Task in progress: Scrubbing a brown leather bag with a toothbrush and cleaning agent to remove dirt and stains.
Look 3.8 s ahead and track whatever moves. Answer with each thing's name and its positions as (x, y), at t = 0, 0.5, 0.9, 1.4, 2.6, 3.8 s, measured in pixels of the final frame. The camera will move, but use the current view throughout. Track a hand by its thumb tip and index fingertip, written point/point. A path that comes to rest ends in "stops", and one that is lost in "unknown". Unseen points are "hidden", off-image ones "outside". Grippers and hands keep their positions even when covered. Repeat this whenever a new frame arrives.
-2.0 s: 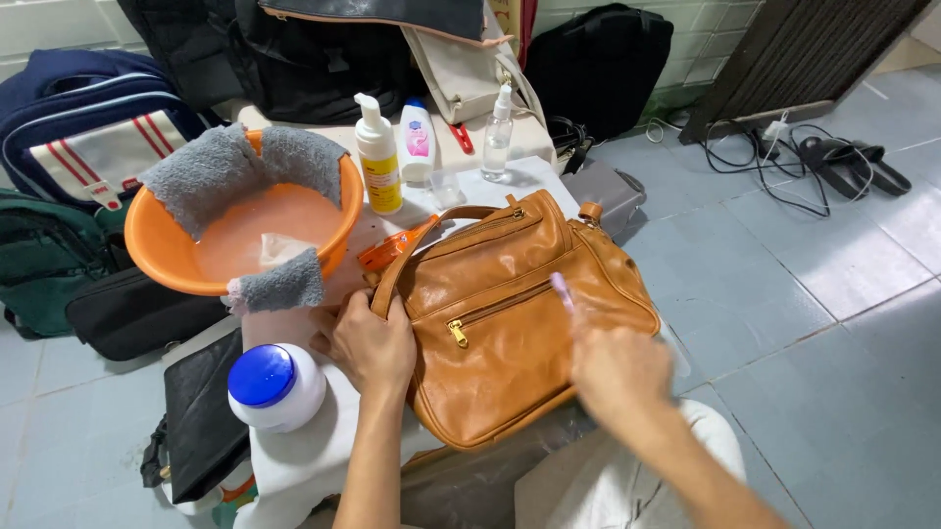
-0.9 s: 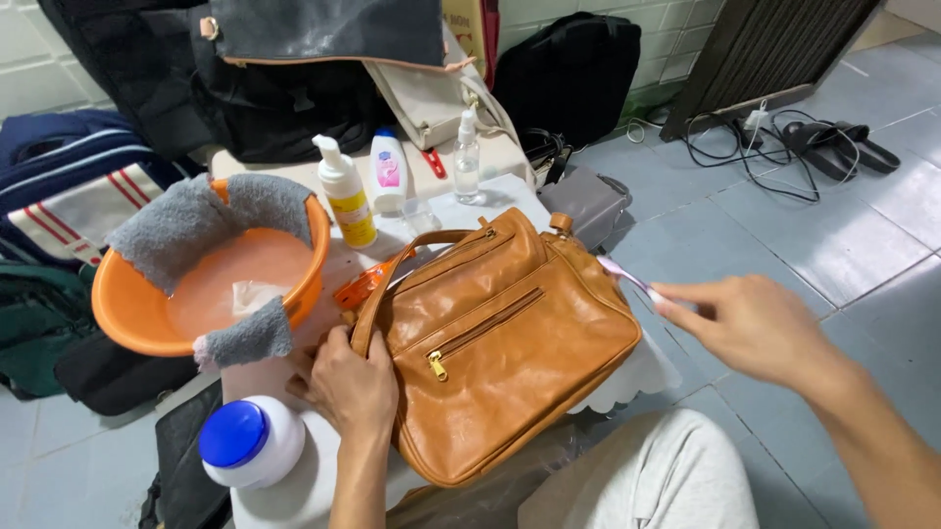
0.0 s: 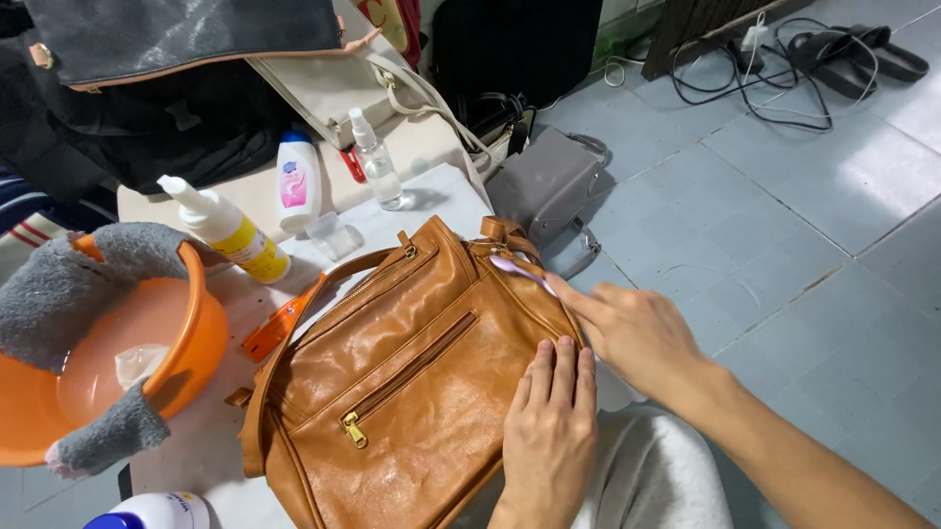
purple and white toothbrush: (541, 282) (549, 291) (600, 353) (570, 327) (532, 443) (561, 369)
brown leather bag: (419, 385) (416, 381) (399, 379) (418, 388) (406, 389) (424, 369)
left hand: (584, 395)/(582, 347) (577, 397)/(582, 349) (557, 391)/(567, 344) (568, 381)/(564, 360) (459, 379)/(455, 391) (478, 481)/(433, 451)
right hand: (587, 322)/(555, 274) (596, 332)/(568, 288) (656, 396)/(621, 353) (615, 371)/(588, 329) (561, 496)/(553, 449) (591, 420)/(578, 383)

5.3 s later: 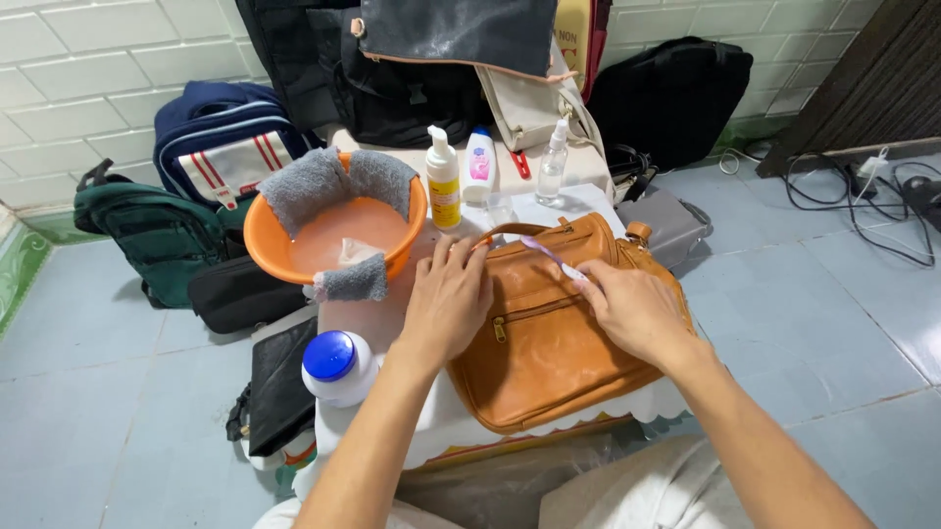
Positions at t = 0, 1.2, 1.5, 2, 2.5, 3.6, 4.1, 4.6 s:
purple and white toothbrush: (563, 266) (545, 321) (503, 331) (555, 317) (586, 291) (490, 347) (512, 334) (507, 316)
left hand: (486, 286)/(484, 251) (452, 341)/(424, 314) (447, 344)/(427, 314) (448, 344)/(427, 312) (436, 334)/(425, 295) (430, 320)/(426, 301) stops
right hand: (588, 286)/(580, 277) (565, 353)/(557, 319) (530, 357)/(507, 329) (572, 337)/(563, 321) (596, 320)/(579, 302) (531, 350)/(494, 345) (552, 334)/(515, 330) (545, 330)/(518, 327)

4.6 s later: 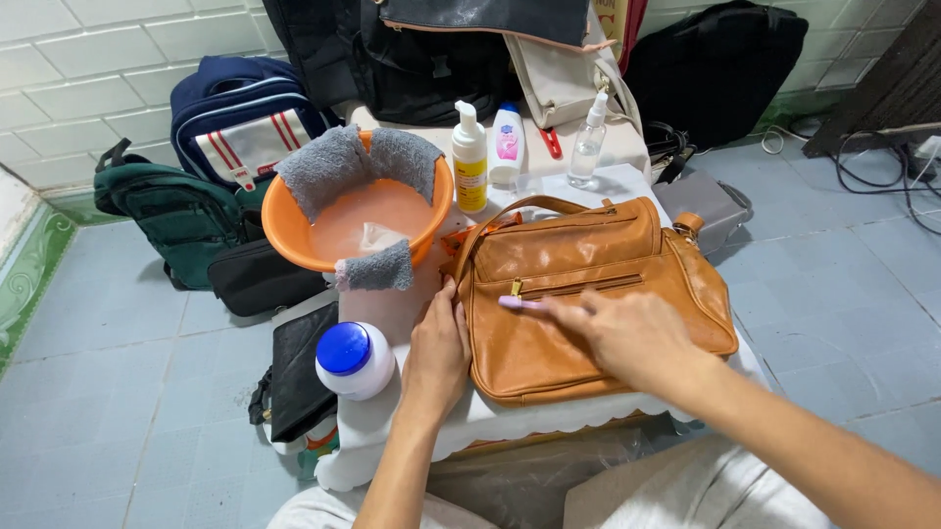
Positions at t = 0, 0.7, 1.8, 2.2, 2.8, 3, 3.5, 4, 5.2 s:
purple and white toothbrush: (540, 306) (517, 332) (516, 298) (521, 389) (558, 395) (524, 405) (607, 412) (668, 397) (621, 413)
left hand: (458, 310)/(453, 289) (460, 310)/(451, 287) (457, 307)/(458, 283) (453, 312)/(452, 285) (456, 312)/(454, 283) (459, 311)/(457, 280) (479, 325)/(474, 293) (549, 392)/(532, 364) (547, 394)/(533, 368)
right hand: (582, 322)/(551, 317) (563, 349)/(525, 316) (550, 310)/(524, 301) (582, 385)/(518, 375) (622, 402)/(557, 379) (585, 422)/(533, 385) (625, 461)/(613, 415) (662, 444)/(658, 415) (631, 454)/(628, 469)

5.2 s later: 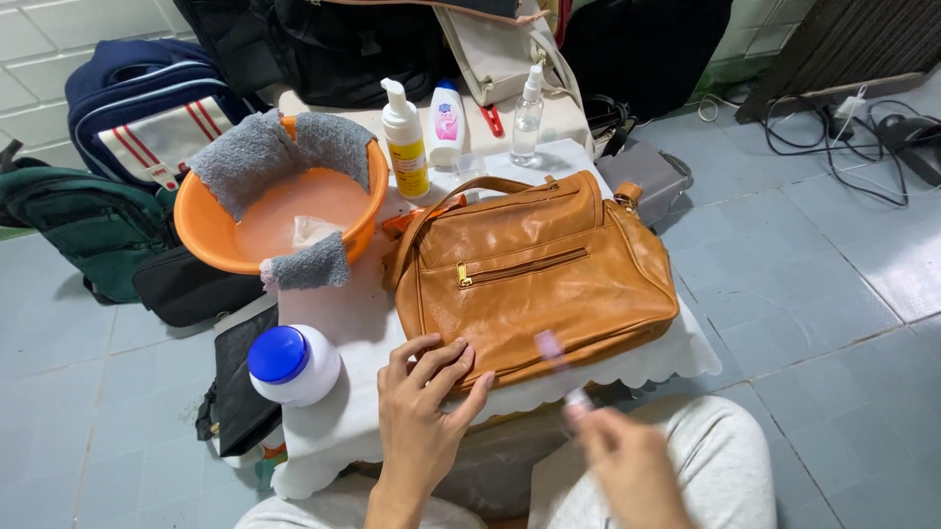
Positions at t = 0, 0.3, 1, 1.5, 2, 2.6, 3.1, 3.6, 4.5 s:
purple and white toothbrush: (569, 385) (577, 374) (536, 387) (527, 388) (519, 379) (540, 368) (537, 369) (518, 377) (572, 343)
right hand: (579, 424)/(578, 439) (583, 418)/(578, 430) (558, 415)/(566, 437) (546, 414)/(556, 444) (540, 402)/(558, 430) (562, 382)/(579, 435) (557, 385)/(582, 429) (536, 399)/(559, 433) (571, 365)/(581, 417)

